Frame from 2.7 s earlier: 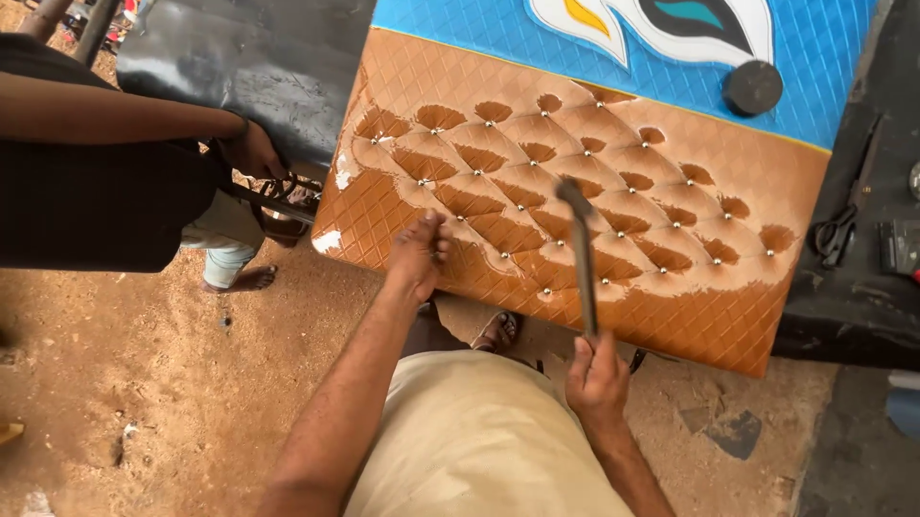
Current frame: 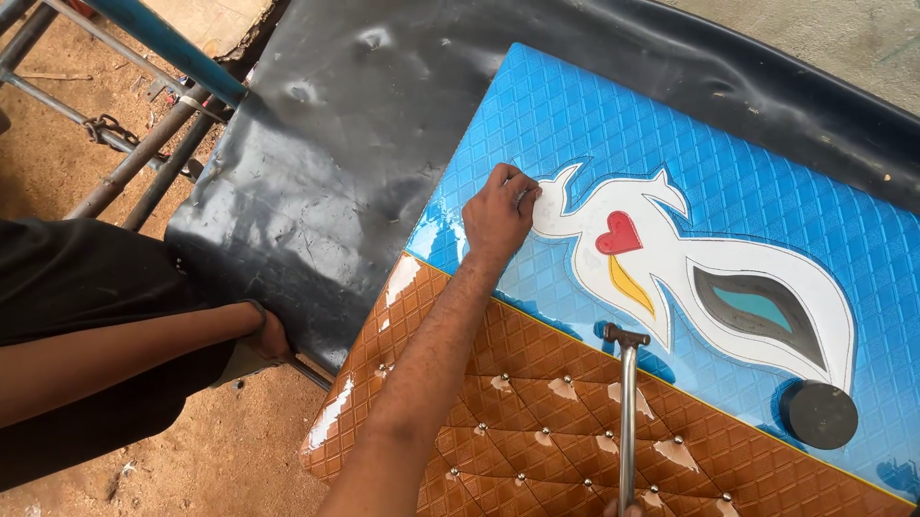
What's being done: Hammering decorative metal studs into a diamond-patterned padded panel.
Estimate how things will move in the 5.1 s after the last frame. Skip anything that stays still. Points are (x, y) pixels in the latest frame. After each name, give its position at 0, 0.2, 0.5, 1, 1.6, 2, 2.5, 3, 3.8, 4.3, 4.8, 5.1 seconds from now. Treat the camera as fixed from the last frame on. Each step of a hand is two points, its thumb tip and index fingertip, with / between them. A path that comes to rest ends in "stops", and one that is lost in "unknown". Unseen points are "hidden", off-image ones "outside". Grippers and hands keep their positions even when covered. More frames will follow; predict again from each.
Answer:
metal hammer: hidden (617, 384) (585, 275) (586, 283) (571, 285) (589, 305) (560, 296) (709, 487) outside outside stops
left hand: (538, 191)/(531, 191) (537, 195)/(532, 194) (534, 200)/(519, 177) (521, 212)/(498, 187) (453, 356)/(456, 347) (458, 364)/(459, 384) (424, 344)/(430, 377) (488, 396)/(496, 380) outside outside unknown

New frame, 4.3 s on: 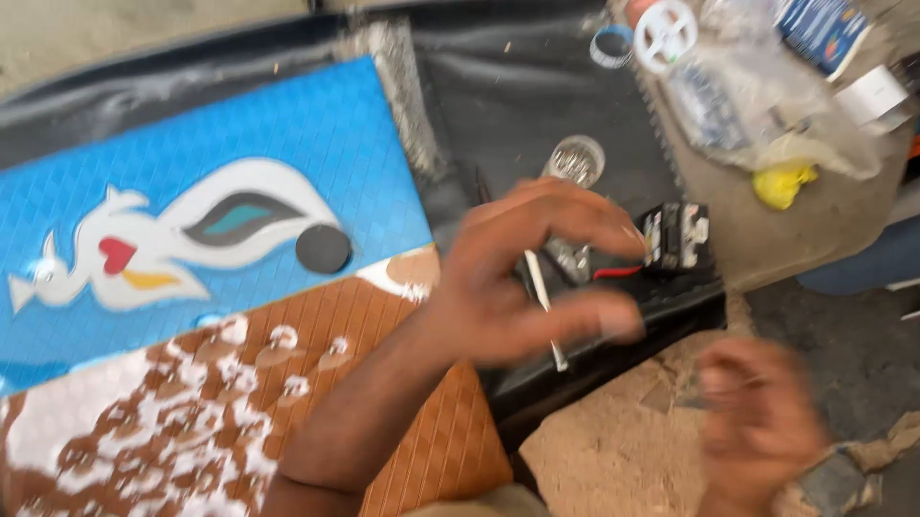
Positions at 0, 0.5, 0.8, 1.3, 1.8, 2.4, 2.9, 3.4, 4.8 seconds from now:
round black lid: (323, 248) (323, 248) (323, 248) (323, 248) (323, 248) (323, 248) (388, 261) (603, 172) (505, 419)
clear plastic jar of studs: (574, 164) (574, 164) (574, 164) (574, 164) (574, 164) (574, 164) (574, 164) (574, 164) (462, 463)
right hand: (709, 383)/(717, 365) (749, 463)/(766, 406) (578, 339)/(596, 315) (541, 354)/(558, 326) outside (338, 357)/(360, 296) (368, 286)/(384, 232) (569, 190)/(594, 148) (480, 443)/(476, 406)

